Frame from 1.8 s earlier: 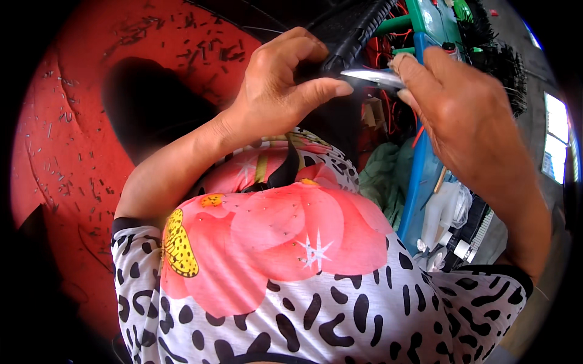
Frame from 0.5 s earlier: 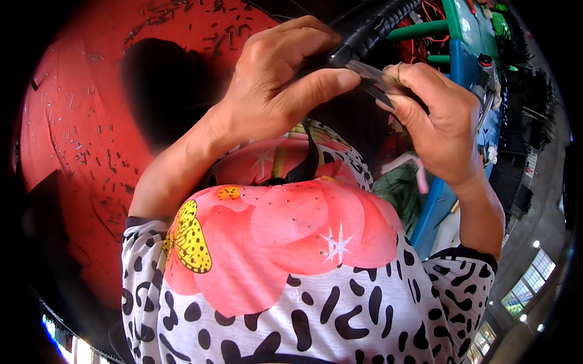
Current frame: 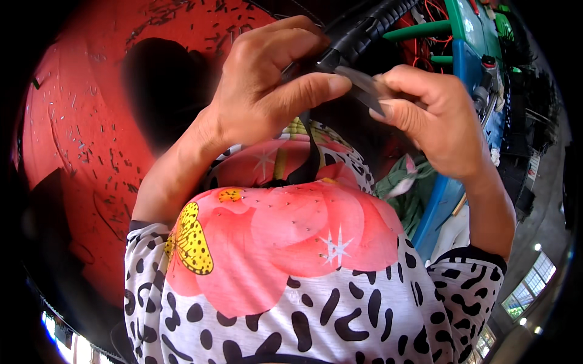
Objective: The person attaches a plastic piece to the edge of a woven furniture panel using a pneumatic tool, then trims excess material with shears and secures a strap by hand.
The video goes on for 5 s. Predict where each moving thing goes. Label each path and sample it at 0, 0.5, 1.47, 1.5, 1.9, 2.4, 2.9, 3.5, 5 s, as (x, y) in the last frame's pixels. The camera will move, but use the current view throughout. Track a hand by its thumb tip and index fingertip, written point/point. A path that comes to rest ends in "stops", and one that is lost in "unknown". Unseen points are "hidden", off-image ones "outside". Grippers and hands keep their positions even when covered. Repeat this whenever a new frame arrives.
pointed metal weaving tool: (369, 84) (378, 72) (356, 74) (356, 72) (417, 40) (388, 41) (405, 53) (422, 53) (439, 64)
black woven furniture panel: (360, 35) (363, 29) (339, 21) (337, 20) (331, 21) (344, 22) (369, 27) (380, 26) (372, 20)
black plastic weaving strap: (368, 100) (371, 84) (349, 90) (349, 88) (374, 88) (378, 112) (408, 116) (398, 121) (403, 126)
left hand: (342, 86)/(322, 59) (337, 79)/(332, 49) (304, 65)/(307, 45) (303, 65)/(307, 46) (297, 63)/(300, 48) (313, 72)/(307, 56) (333, 79)/(341, 53) (357, 81)/(350, 50) (325, 64)/(320, 65)
right hand: (375, 106)/(374, 95) (390, 85)/(386, 65) (367, 92)/(359, 52) (368, 91)/(360, 52) (396, 77)/(389, 53) (351, 71)/(337, 47) (376, 82)/(368, 78) (365, 69)/(371, 44) (351, 82)/(378, 46)

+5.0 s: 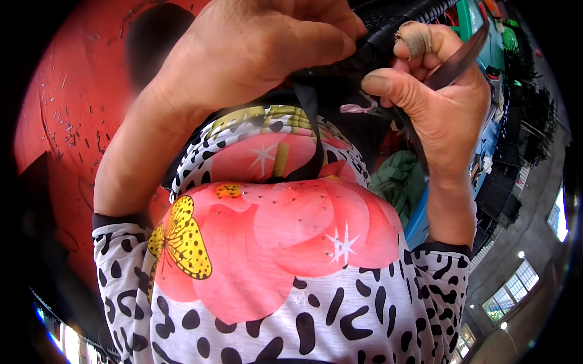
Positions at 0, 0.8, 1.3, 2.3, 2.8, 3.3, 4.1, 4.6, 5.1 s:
pointed metal weaving tool: (448, 72) (447, 55) (437, 71) (442, 60) (408, 68) (354, 53) (357, 32) (376, 19) (417, 33)
black woven furniture panel: (392, 23) (387, 19) (378, 15) (351, 14) (328, 16) (308, 7) outside outside outside
black plastic weaving strap: (408, 126) (414, 120) (392, 110) (398, 85) (390, 64) (365, 28) (374, 23) (386, 45) (409, 45)
left hand: (343, 56)/(337, 57) (337, 43)/(344, 37) (331, 28)/(344, 34) outside outside/(318, 5) outside outside/(264, 4) outside (320, 9)/outside
right hand: (363, 78)/(393, 47) (359, 67)/(391, 48) (359, 65)/(388, 40) (385, 40)/(385, 21) (330, 55)/(355, 13) (302, 58)/(312, 36) (298, 29)/(311, 28) (299, 4)/outside (378, 24)/outside

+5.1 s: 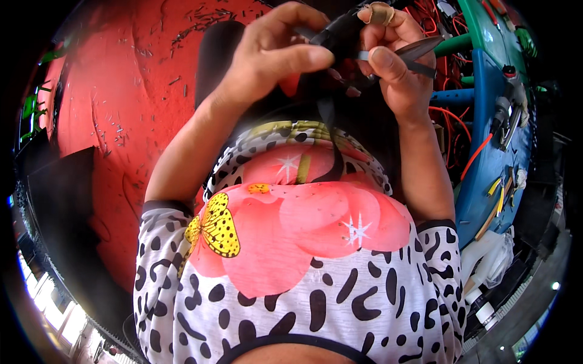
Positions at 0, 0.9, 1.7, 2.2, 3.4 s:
pointed metal weaving tool: (410, 52) (402, 81) (388, 48) hidden (438, 130)
black woven furniture panel: (346, 25) (345, 26) (329, 32) (337, 53) (371, 21)
black plastic weaving strap: (405, 64) (374, 89) (356, 39) (327, 19) (398, 112)
left hand: (321, 49)/(329, 26) (320, 66)/(308, 70) (341, 86)/(338, 56) (344, 81)/(331, 61) (345, 78)/(333, 57)
right hand: (370, 52)/(372, 17) (333, 119)/(341, 35) (339, 48)/(348, 37) (311, 50)/(327, 31) (380, 83)/(377, 80)

